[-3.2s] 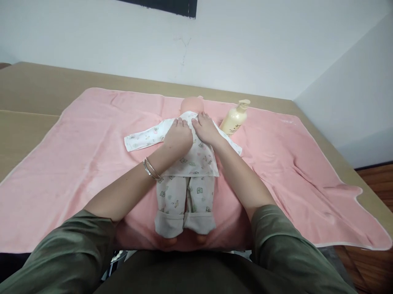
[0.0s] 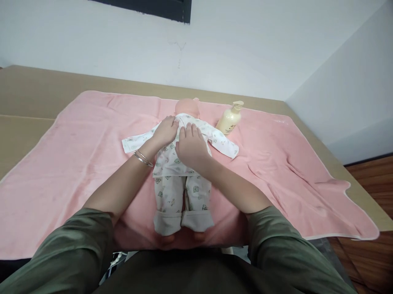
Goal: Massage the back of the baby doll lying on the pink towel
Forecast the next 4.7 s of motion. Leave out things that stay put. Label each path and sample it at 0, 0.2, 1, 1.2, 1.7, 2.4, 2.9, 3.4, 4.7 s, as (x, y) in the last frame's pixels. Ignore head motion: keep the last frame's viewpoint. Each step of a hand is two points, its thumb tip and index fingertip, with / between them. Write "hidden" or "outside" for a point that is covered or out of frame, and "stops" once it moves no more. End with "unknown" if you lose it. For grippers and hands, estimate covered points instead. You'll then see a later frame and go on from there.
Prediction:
left hand: (176, 118)/(179, 120) (178, 125)/(175, 125) (177, 119)/(180, 119) (179, 120)/(180, 120) (181, 126)/(180, 119) (186, 133)/(184, 121) (182, 125)/(177, 121) (179, 117)/(180, 124) (169, 88)/(181, 102)
right hand: (178, 141)/(182, 126) (185, 131)/(188, 120) (184, 130)/(188, 120) (185, 124)/(191, 115) (188, 121)/(193, 115) (188, 120)/(196, 118) (187, 124)/(196, 120) (182, 136)/(187, 123) (184, 129)/(179, 120)

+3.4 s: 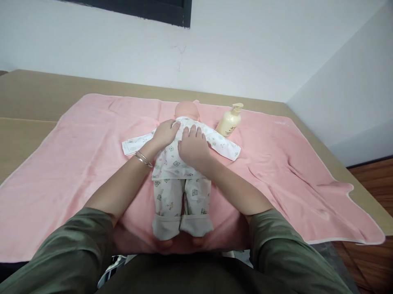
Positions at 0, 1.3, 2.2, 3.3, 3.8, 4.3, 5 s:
left hand: (179, 119)/(180, 126) (169, 91)/(181, 104) (211, 84)/(222, 103) (208, 109)/(203, 90) unknown
right hand: (182, 138)/(187, 125) (184, 131)/(179, 122) (220, 107)/(227, 93) (149, 177)/(145, 129) (156, 214)/(156, 121) (160, 172)/(161, 105) (172, 130)/(171, 127)

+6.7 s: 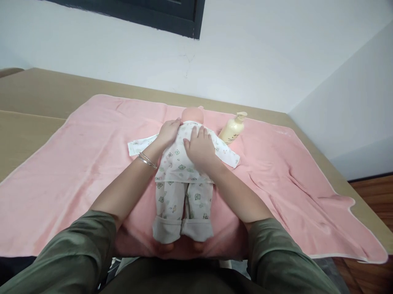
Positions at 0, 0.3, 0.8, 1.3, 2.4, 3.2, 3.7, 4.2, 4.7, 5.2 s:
left hand: (180, 116)/(185, 126) (181, 124)/(186, 123) (188, 130)/(185, 125) (188, 131)/(186, 134) (185, 126)/(183, 127) (187, 133)/(184, 132) (184, 128)/(185, 132) (186, 128)/(185, 131) (186, 130)/(187, 128) (185, 127)/(182, 132)
right hand: (185, 139)/(193, 126) (182, 141)/(179, 127) (192, 136)/(200, 129) (193, 130)/(199, 130) (190, 131)/(200, 126) (191, 131)/(199, 128) (189, 135)/(194, 127) (188, 139)/(195, 128) (190, 133)/(195, 125) (187, 139)/(194, 131)

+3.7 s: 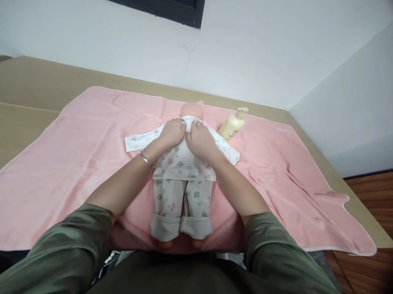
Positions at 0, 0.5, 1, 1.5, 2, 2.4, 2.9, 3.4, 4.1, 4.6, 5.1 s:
left hand: (184, 123)/(184, 127) (185, 123)/(184, 126) (185, 126)/(186, 123) (185, 122)/(181, 127) (184, 122)/(183, 127) (187, 129)/(185, 124) (183, 120)/(183, 125) (184, 121)/(183, 125) (180, 122)/(179, 126) (192, 132)/(190, 122) (183, 121)/(183, 123)
right hand: (188, 131)/(194, 122) (187, 135)/(194, 124) (189, 128)/(195, 121) (186, 134)/(193, 126) (188, 132)/(196, 124) (195, 122)/(199, 125) (185, 134)/(192, 122) (188, 127)/(198, 120) (187, 133)/(194, 122) (194, 123)/(197, 115) (185, 133)/(186, 122)

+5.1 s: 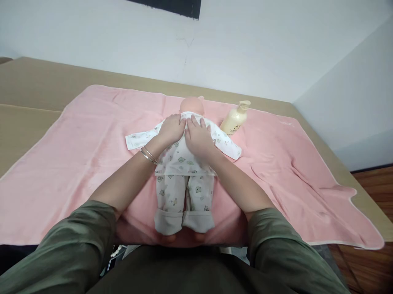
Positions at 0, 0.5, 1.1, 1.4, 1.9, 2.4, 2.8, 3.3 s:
left hand: (183, 117)/(184, 119) (185, 125)/(186, 120) (182, 118)/(182, 120) (156, 98)/(159, 93) (164, 91)/(165, 91) (190, 80)/(200, 86) (234, 79)/(232, 93) (223, 87)/(227, 106)
right hand: (186, 130)/(187, 118) (191, 127)/(196, 116) (197, 122)/(199, 113) (188, 122)/(186, 101) (184, 129)/(184, 118) (224, 106)/(218, 87) (230, 97)/(233, 90) (230, 97)/(229, 98)

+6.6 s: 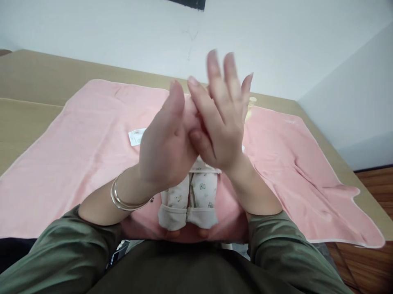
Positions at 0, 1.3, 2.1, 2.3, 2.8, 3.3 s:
left hand: (167, 77)/(237, 94) (183, 113)/(187, 119) (188, 121)/(192, 118) (189, 115)/(190, 117) (190, 117)/(187, 115) (193, 126)/(188, 118)
right hand: (179, 122)/(175, 81) (189, 121)/(194, 110) (199, 117)/(203, 118) (192, 128)/(199, 115) (194, 124)/(201, 116) (201, 117)/(207, 113)

